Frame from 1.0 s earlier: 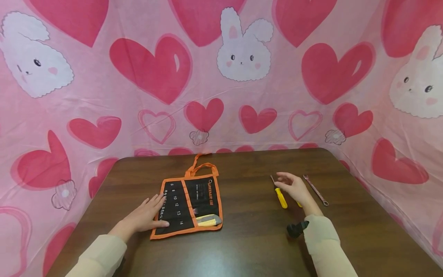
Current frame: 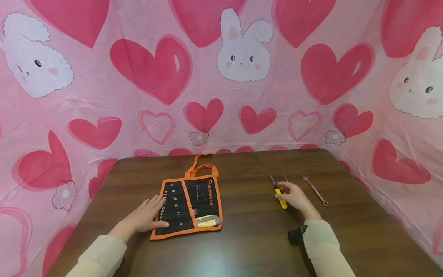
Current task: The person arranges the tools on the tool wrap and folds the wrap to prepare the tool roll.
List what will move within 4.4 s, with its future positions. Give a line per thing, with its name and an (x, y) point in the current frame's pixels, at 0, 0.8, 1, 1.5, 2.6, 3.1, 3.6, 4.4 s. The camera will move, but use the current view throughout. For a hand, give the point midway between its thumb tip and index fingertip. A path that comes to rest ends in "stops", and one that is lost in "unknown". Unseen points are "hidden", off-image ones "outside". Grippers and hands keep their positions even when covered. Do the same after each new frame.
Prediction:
yellow-handled screwdriver: (278, 192) (277, 192) (276, 191) (272, 182) (252, 171) (242, 173) (234, 178) (221, 186)
right hand: (278, 192) (278, 194) (278, 194) (275, 186) (255, 174) (244, 176) (236, 182) (223, 189)

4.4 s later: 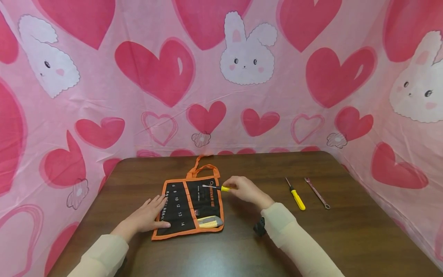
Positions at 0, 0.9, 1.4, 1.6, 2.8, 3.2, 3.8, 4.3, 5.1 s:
yellow-handled screwdriver: (223, 189) (214, 198) (209, 200) (206, 201) (200, 203) stops
right hand: (225, 191) (215, 197) (210, 200) (208, 202) (204, 205) (204, 204) (200, 204) (202, 204) (204, 203)

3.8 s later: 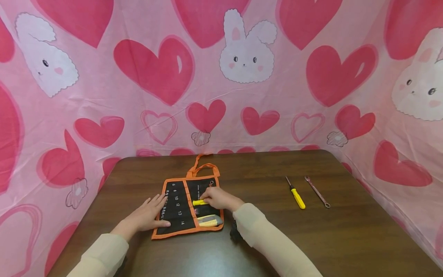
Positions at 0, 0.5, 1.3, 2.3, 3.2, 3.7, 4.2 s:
right hand: (200, 203) (201, 203) (204, 202) (239, 176) (273, 169) (286, 173) (294, 181)

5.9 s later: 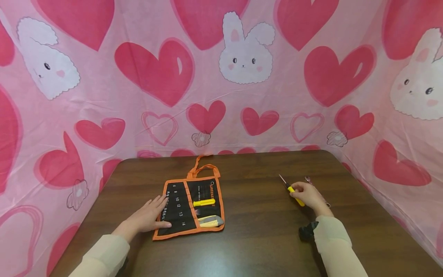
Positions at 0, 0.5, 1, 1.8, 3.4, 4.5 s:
yellow-handled screwdriver: (291, 190) (282, 181) (273, 176) (258, 168) (220, 171) (210, 187)
right hand: (292, 193) (283, 182) (273, 178) (259, 170) (219, 174) (210, 188)

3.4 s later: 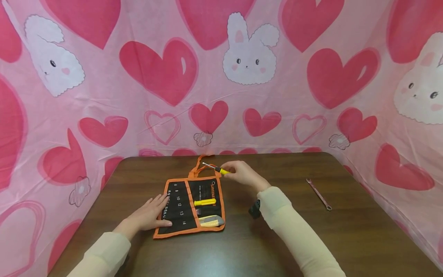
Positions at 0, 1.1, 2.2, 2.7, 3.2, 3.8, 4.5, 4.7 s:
yellow-handled screwdriver: (221, 171) (211, 186) (207, 195) (203, 195) (199, 195) stops
right hand: (221, 174) (211, 188) (208, 197) (206, 195) (206, 195) (207, 196) (205, 195) (202, 195)

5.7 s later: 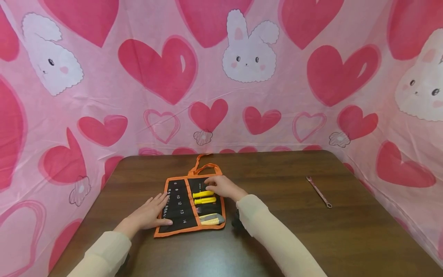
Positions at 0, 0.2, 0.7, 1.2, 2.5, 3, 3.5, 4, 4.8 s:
right hand: (204, 188) (207, 183) (212, 175) (221, 164) (262, 152) (281, 153) (301, 159) (313, 169) (320, 188)

